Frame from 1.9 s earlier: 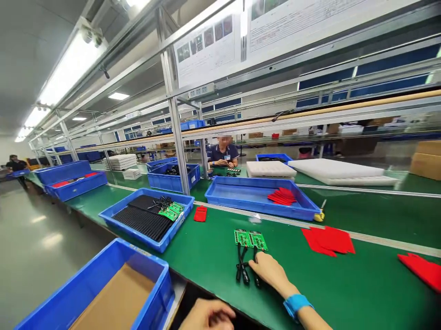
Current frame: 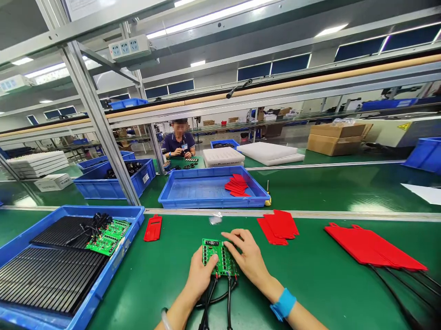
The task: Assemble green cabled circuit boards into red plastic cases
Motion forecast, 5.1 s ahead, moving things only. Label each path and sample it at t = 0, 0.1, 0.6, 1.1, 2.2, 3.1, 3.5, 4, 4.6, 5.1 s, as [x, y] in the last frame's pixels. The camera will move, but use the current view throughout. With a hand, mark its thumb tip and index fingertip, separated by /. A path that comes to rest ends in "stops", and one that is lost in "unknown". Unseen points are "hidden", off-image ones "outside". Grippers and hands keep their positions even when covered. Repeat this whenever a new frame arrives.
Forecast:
green circuit board with black cables: [228, 259] [230, 263] [231, 264] [236, 263] [227, 250] [233, 226] [232, 224] [220, 248] [217, 260] [218, 264]
green circuit board with black cables: [211, 255] [214, 257] [217, 257] [219, 259] [203, 251] [181, 251] stops
red plastic case shell: [153, 228] [153, 228] [153, 228] [153, 228] [153, 228] [158, 220] [204, 235] [212, 255] [212, 255] [216, 260]
left hand: [218, 253]/[217, 248] [221, 255]/[220, 249] [223, 259]/[222, 252] [224, 262]/[224, 256] [202, 240]/[210, 248] [162, 227]/[151, 214] [207, 239]/[203, 226] [216, 248]/[211, 233] [208, 242]/[205, 234] [217, 249]/[214, 236]
right hand: [227, 242]/[221, 234] [225, 244]/[219, 238] [225, 253]/[221, 247] [224, 251]/[225, 250] [225, 246]/[223, 267] [242, 236]/[234, 240] [264, 226]/[238, 236] [230, 265]/[222, 242] [223, 279]/[215, 258] [223, 263]/[226, 284]

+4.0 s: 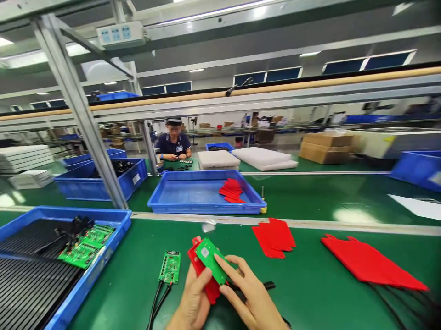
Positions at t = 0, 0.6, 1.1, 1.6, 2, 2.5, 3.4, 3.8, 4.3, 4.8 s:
green circuit board with black cables: [212, 260] [205, 272] [209, 277] [193, 274] [193, 275] [192, 277] [188, 273] [192, 277] [190, 274] [193, 277]
red plastic case shell: [203, 270] [201, 269] [207, 275] [191, 273] [191, 274] [190, 275] [186, 270] [190, 273] [188, 272] [192, 274]
left hand: [208, 264]/[203, 243] [199, 256]/[196, 244] [209, 264]/[206, 247] [194, 267]/[194, 254] [192, 269]/[192, 255] [191, 270]/[190, 257] [184, 263]/[187, 251] [180, 255]/[191, 253] [179, 252]/[189, 253] [182, 256]/[193, 254]
right hand: [224, 285]/[215, 256] [214, 300]/[206, 273] [216, 282]/[218, 306] [210, 302]/[216, 307] [206, 301]/[218, 327] [206, 299]/[213, 323] [219, 293]/[213, 291] [211, 288]/[212, 304] [214, 288]/[213, 291] [209, 291]/[216, 319]

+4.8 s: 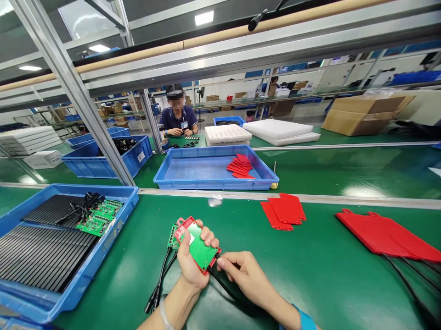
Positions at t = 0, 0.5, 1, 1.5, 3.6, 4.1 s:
green circuit board with black cables: [200, 247] [210, 250] [221, 233] [214, 227] [221, 235] [213, 235]
red plastic case shell: [198, 245] [207, 247] [219, 232] [214, 227] [221, 236] [223, 237]
flat red plastic lid: [284, 211] [284, 211] [284, 211] [284, 211] [256, 217] [228, 239]
left hand: [189, 228]/[200, 227] [206, 233]/[217, 229] [227, 242]/[226, 237] [218, 234]/[218, 229] [228, 243]/[214, 227] [215, 231]/[222, 231]
right hand: [215, 258]/[222, 280] [218, 259]/[213, 252] [224, 245]/[225, 246] [223, 252]/[217, 237] [262, 217]/[255, 218] [231, 240]/[229, 233]

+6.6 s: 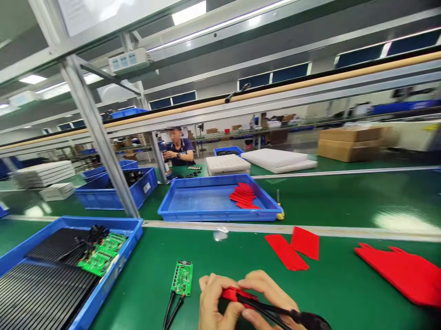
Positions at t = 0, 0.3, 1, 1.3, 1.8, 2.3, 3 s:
red plastic case shell: [233, 297] [232, 296] [229, 292] [231, 291] [229, 298] [230, 329] [218, 292]
flat red plastic lid: [236, 293] [234, 292] [231, 287] [232, 287] [233, 295] [234, 325] [219, 285]

